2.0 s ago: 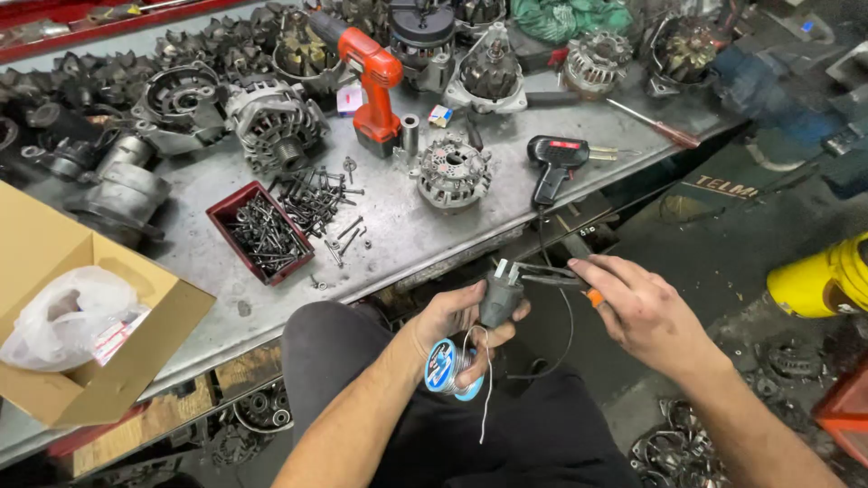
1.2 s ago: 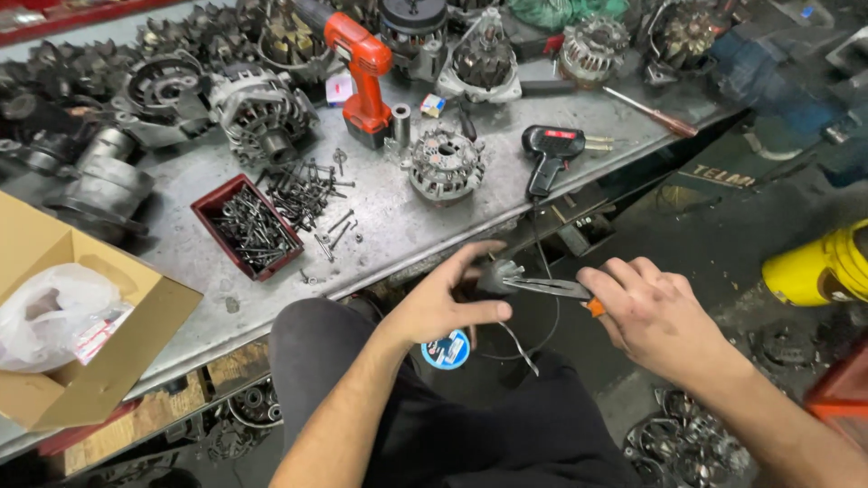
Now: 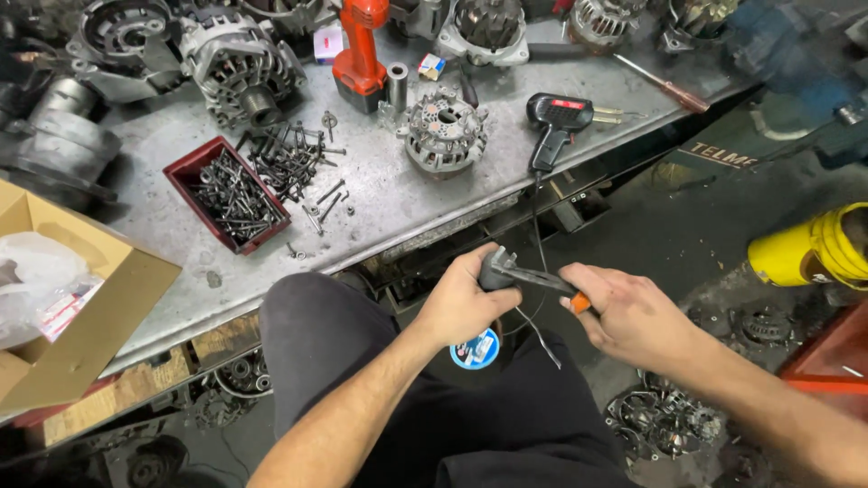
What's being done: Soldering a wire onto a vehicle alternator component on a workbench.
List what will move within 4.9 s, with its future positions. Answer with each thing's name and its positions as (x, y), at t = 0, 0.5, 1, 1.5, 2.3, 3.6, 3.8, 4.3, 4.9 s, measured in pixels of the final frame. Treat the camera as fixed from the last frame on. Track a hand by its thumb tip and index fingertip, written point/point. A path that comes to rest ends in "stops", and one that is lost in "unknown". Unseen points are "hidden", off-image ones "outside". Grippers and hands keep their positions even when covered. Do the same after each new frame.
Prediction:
dark gray power plug: (496, 270) (499, 273) (486, 263) (495, 262) (492, 265) (504, 270) (502, 267) (446, 241) (377, 231)
orange-handled needle-nose pliers: (553, 283) (548, 288) (573, 265) (555, 281) (537, 288) (563, 274) (558, 273) (528, 157) (508, 146)
blue spool of solder wire: (475, 348) (479, 351) (471, 335) (485, 337) (507, 341) (502, 343) (501, 341) (455, 314) (434, 276)
left hand: (520, 303)/(515, 285) (518, 298)/(522, 275) (511, 283)/(502, 262) (510, 281)/(497, 250) (523, 284)/(516, 262) (526, 282)/(522, 262) (519, 283)/(519, 267) (479, 257)/(457, 248) (404, 212)/(385, 223)
right hand: (574, 313)/(567, 287) (550, 310)/(551, 297) (594, 313)/(587, 271) (575, 316)/(569, 283) (536, 315)/(539, 311) (585, 299)/(585, 283) (562, 301)/(582, 296) (514, 186)/(537, 172) (414, 325)/(414, 266)

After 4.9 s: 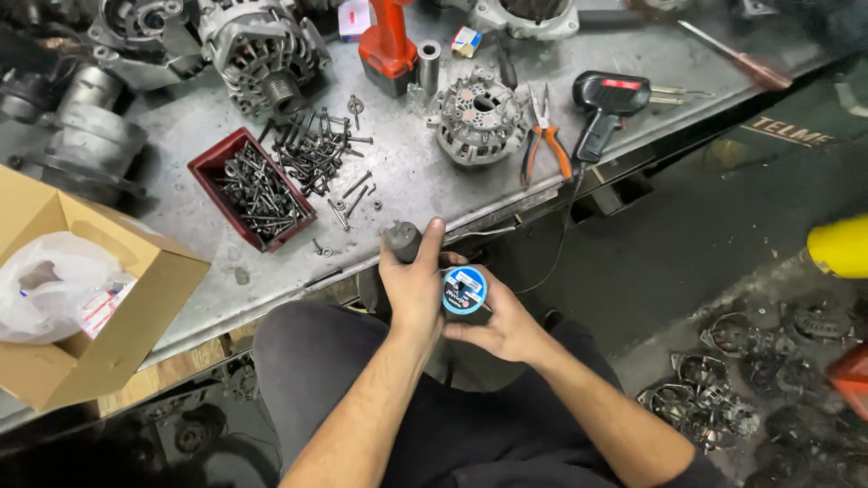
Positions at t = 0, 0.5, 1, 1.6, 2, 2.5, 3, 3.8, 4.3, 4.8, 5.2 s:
dark gray power plug: (403, 241) (441, 245) (445, 258) (511, 258) (503, 252) (497, 241) hidden hidden hidden (532, 244) (532, 244)
blue spool of solder wire: (464, 290) (489, 307) (609, 268) (614, 183) (606, 180) (606, 195) (581, 210) (507, 252) (504, 240) (467, 248) (465, 260)
left hand: (433, 221)/(412, 232) (491, 233)/(462, 229) (472, 275)/(434, 253) (539, 265)/(521, 267) (527, 258)/(508, 265) (523, 246)/(506, 259) (541, 241)/(500, 258) (529, 206)/(518, 224) (488, 170)/(513, 223) (449, 189)/(473, 224) (460, 204)/(473, 230)
right hand: (442, 343)/(442, 278) (464, 339)/(484, 283) (632, 276)/(598, 249) (644, 174)/(603, 181) (635, 175)/(593, 183) (633, 185)/(594, 195) (587, 210)/(579, 203) (701, 132)/(736, 88) (769, 91)/(780, 82) (552, 215)/(509, 187) (533, 194)/(517, 176)

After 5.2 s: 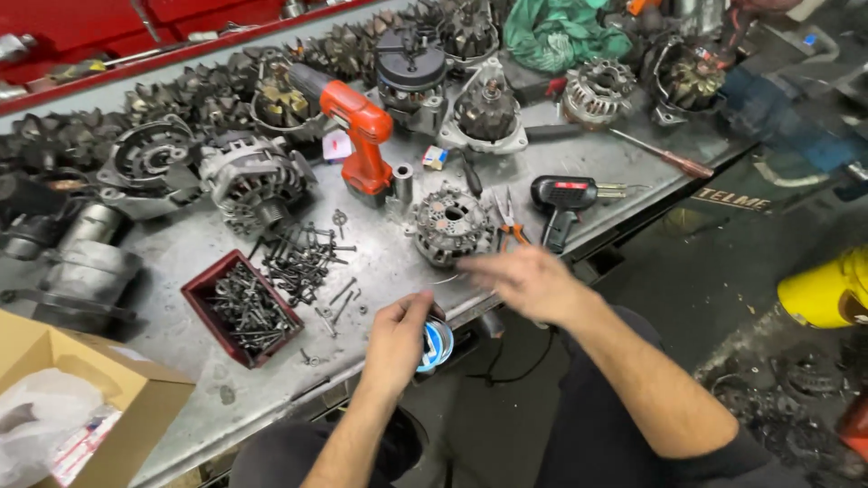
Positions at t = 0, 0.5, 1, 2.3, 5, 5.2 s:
blue spool of solder wire: (433, 344) (458, 280) (509, 324) (623, 415) (507, 416) (532, 416)
left hand: (422, 293)/(437, 314) (485, 292)/(471, 274) (491, 316)/(486, 317) (559, 441)/(571, 390) (480, 444)/(460, 408) (544, 439)/(524, 376)
right hand: (483, 281)/(467, 266) (491, 228)/(486, 223) (524, 126)/(519, 115) (612, 440)/(604, 420) (515, 428)/(508, 407) (543, 438)/(522, 404)

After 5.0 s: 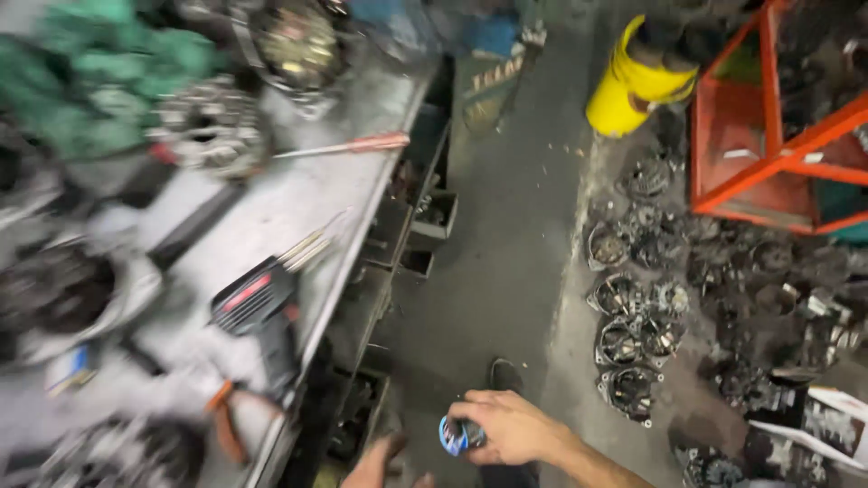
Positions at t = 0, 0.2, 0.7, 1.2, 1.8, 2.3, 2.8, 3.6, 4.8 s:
blue spool of solder wire: (460, 434) outside outside (411, 438) outside (391, 382) (385, 394) (286, 369) (342, 409)
left hand: (429, 482)/(399, 435) outside/(417, 432) outside/(414, 487) (380, 438)/(376, 396) (423, 475)/(436, 470) (313, 362)/(412, 381) (318, 347)/(406, 413) (200, 353)/(311, 356) (268, 407)/(354, 392)
right hand: (471, 450)/(460, 419) outside/(421, 481) outside outside outside outside/(492, 478) (431, 449)/(429, 418) outside/(451, 469) outside/(419, 473)

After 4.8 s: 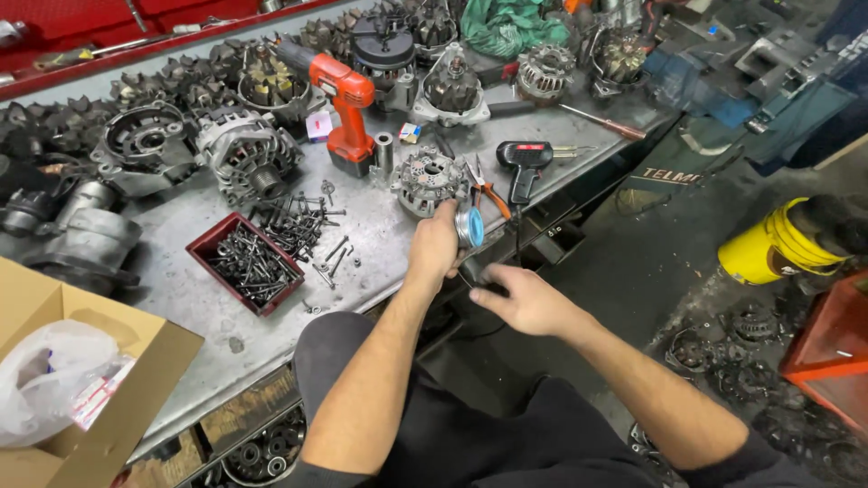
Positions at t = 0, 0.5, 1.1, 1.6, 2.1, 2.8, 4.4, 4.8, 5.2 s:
blue spool of solder wire: (469, 228) (493, 250) (458, 244) (454, 239) (470, 246) (478, 270) hidden hidden (420, 301)
left hand: (452, 206)/(465, 233) (489, 217)/(486, 237) (459, 224)/(443, 235) (436, 211)/(437, 232) (453, 221)/(468, 245) (491, 240)/(480, 250) unknown
right hand: (475, 298)/(479, 290) (482, 289)/(492, 204) (466, 274)/(485, 283) (465, 296)/(477, 297) (484, 285)/(490, 290) (512, 273)/(521, 275) (609, 368)/(617, 370) unknown

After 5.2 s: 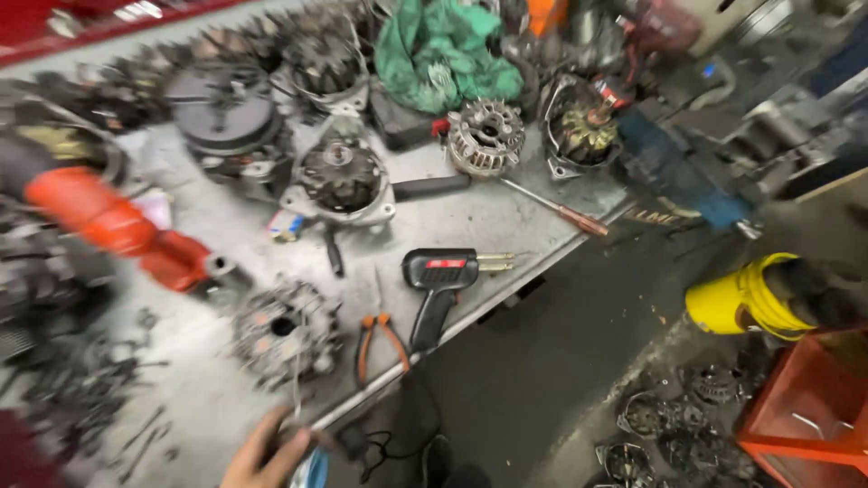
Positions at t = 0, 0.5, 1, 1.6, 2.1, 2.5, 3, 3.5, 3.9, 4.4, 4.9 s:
dark gray power plug: (353, 441) (353, 441) (353, 441) (353, 441) (353, 441) (353, 441) (353, 441) (353, 441) (353, 441) (349, 417) (346, 427)
blue spool of solder wire: (309, 470) outside outside outside outside outside outside outside hidden hidden hidden
black soldering gun: (439, 270) (439, 270) (439, 270) (459, 274) (452, 268) (498, 299) (476, 447) (460, 433) (489, 440) stops
left hand: (301, 444)/(305, 403) outside/(299, 433) outside outside/(240, 459) outside/(232, 484) outside/(211, 465) outside/(173, 460) outside/(211, 444) outside (385, 450)/(376, 417) (377, 474)/(367, 413)

